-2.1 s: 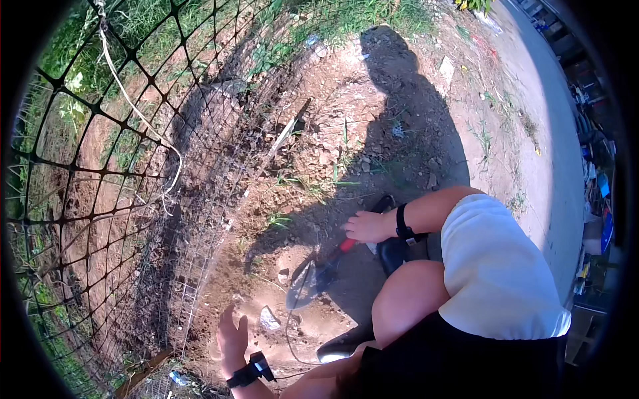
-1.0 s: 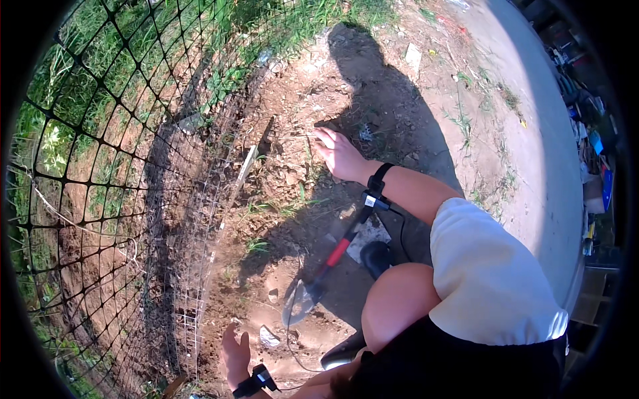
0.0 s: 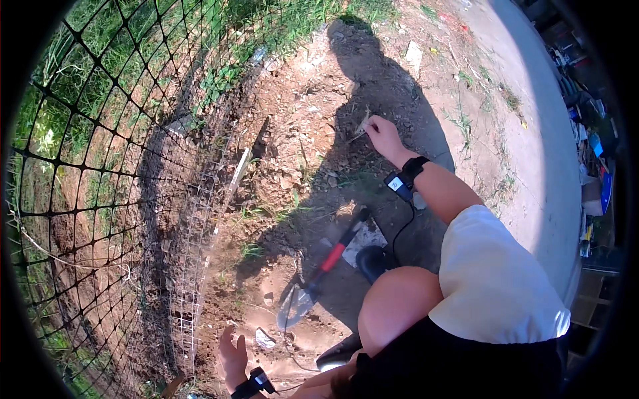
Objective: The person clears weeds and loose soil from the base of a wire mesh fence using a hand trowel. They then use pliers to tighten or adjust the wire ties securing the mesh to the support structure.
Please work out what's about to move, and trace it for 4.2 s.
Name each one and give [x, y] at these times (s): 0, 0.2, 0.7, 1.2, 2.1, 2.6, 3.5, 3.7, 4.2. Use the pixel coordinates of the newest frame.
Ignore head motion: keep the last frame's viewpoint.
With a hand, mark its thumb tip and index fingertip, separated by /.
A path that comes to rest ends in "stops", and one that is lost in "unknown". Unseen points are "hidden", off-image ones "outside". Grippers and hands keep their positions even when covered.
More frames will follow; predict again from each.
small shovel with red and black handle: [319, 273] [319, 273] [319, 273] [319, 273] [319, 273] [319, 273] [319, 273] [319, 274] [335, 237]
bunch of green grassy weeds: [351, 172] [357, 171] [324, 181] [344, 170] [337, 162] [337, 162] [394, 126] [398, 167] [398, 167]
right hand: [365, 123]/[368, 123] [380, 145]/[383, 145] [396, 173]/[404, 172] [472, 158]/[471, 150] [311, 173]/[318, 173] [352, 174]/[357, 171] [415, 153]/[405, 133] [372, 225]/[359, 211] [394, 238]/[391, 224]

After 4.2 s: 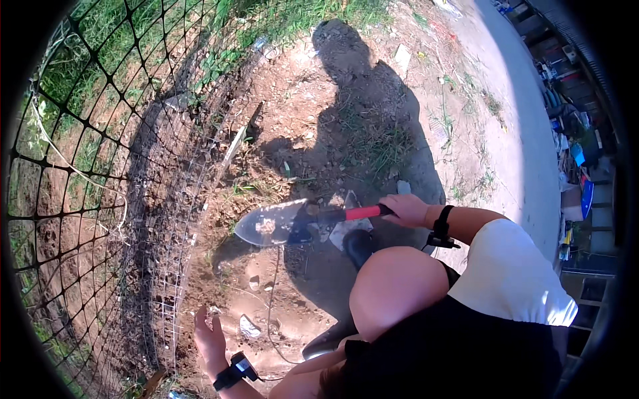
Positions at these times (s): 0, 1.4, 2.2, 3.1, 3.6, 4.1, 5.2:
small shovel with red and black handle: [324, 216] [419, 164] [431, 158] [319, 69] [331, 70] [370, 92] [343, 101]
left hand: [215, 315]/[204, 305] [252, 286]/[241, 262] [216, 262]/[203, 241] [270, 365]/[249, 354] [266, 282]/[249, 268] [280, 265]/[267, 253] [276, 257]/[254, 244]
right hand: [381, 219]/[378, 206] [422, 214]/[427, 211] [458, 192]/[467, 186] [358, 69]/[359, 62] [377, 61]/[374, 54] [423, 94]/[421, 82] [373, 123]/[383, 126]

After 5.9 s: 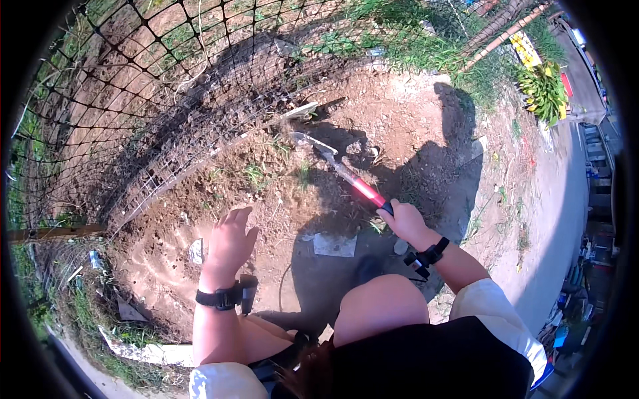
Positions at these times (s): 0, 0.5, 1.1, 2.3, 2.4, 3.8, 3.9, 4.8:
small shovel with red and black handle: [342, 171] [356, 181] [382, 202] [398, 212] [395, 211] [402, 153] [396, 141] [400, 139]
left hand: [253, 227]/[248, 206] [244, 226]/[238, 206] [236, 228]/[229, 209] [241, 227]/[236, 206] [240, 227]/[235, 206] [245, 225]/[241, 206] [250, 223]/[246, 204] [242, 231]/[238, 215]
right hand: [380, 212]/[394, 212] [401, 228]/[412, 224] [416, 234]/[421, 236] [421, 239]/[418, 248] [423, 241]/[422, 250] [421, 195]/[427, 199] [407, 182]/[407, 195] [392, 171]/[383, 183]

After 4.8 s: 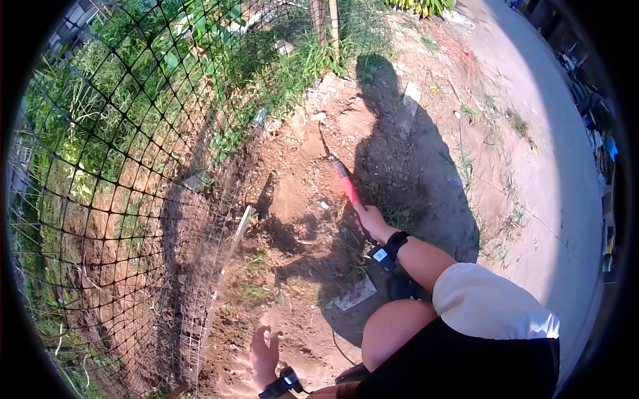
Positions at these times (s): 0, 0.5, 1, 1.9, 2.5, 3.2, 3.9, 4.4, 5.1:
small shovel with red and black handle: [338, 168] [363, 189] [315, 130] [351, 163] [345, 139] [341, 160] [369, 152] [392, 159] [401, 184]
right hand: [354, 199]/[356, 214] [384, 221]/[381, 239] [326, 154]/[327, 172] [365, 193]/[360, 211] [365, 172]/[370, 187] [367, 193]/[370, 207] [398, 182]/[393, 194] [409, 198]/[409, 206] [421, 214]/[429, 217]

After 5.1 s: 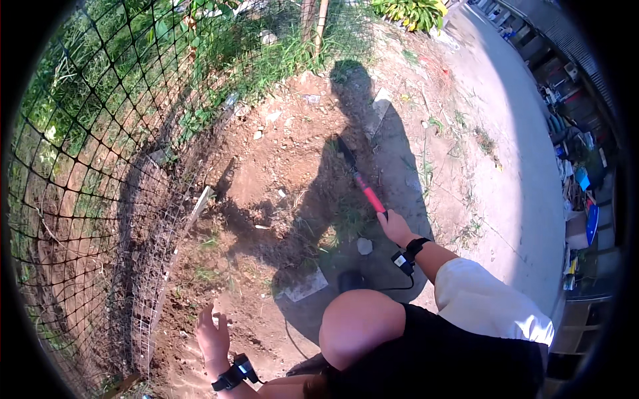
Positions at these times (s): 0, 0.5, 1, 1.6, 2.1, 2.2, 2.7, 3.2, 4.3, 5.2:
small shovel with red and black handle: [359, 181] [390, 157] [402, 171] [389, 192] [391, 245] [379, 240] [396, 250] [384, 262] [393, 149] [365, 266]
bunch of green grassy weeds: [347, 217] [347, 217] [347, 217] [347, 217] [347, 217] [347, 217] [347, 217] [347, 217] [347, 217] [358, 227]
left hand: [221, 315]/[211, 305] [222, 318]/[211, 307] [187, 316]/[177, 304] outside/[203, 398] outside outside outside/[267, 396] outside/[267, 397] [402, 257]/[393, 256] [395, 268]/[405, 270]
right hand: [377, 211]/[385, 216] [410, 199]/[410, 203] [411, 219]/[417, 214] [399, 234]/[404, 234] [408, 276]/[415, 270] [403, 274]/[410, 269] [421, 279]/[427, 279] [411, 287]/[414, 286] [417, 172]/[417, 162] [428, 287]/[409, 264]

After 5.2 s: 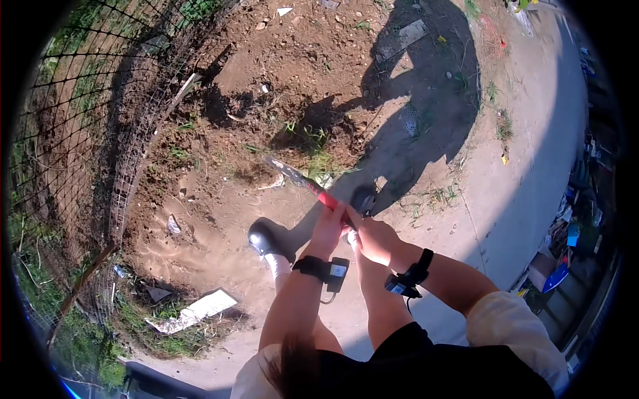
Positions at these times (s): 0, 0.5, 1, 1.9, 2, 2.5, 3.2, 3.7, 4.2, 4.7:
small shovel with red and black handle: [312, 186] [365, 140] [352, 142] [356, 140] [344, 135] [233, 167] [194, 169] [286, 170] [280, 191] [254, 174]
bunch of green grassy weeds: [313, 150] [310, 131] [317, 131] [316, 138] [310, 135] [287, 149] [287, 149] [295, 145] [262, 164] [189, 168]
left hand: [340, 199]/[349, 204] [395, 154]/[402, 165] [376, 160]/[378, 166] [385, 165]/[381, 167] [370, 159]/[368, 160] [264, 177]/[274, 176] [217, 175]/[228, 170] [325, 186]/[331, 183] [304, 203]/[308, 205] [278, 195]/[285, 192]
right hand: [358, 233]/[350, 203] [404, 188]/[401, 161] [379, 192]/[379, 162] [388, 194]/[386, 166] [371, 184]/[370, 154] [291, 205]/[265, 180] [249, 200]/[221, 183] [340, 223]/[314, 198] [309, 234]/[304, 216] [290, 232]/[283, 200]

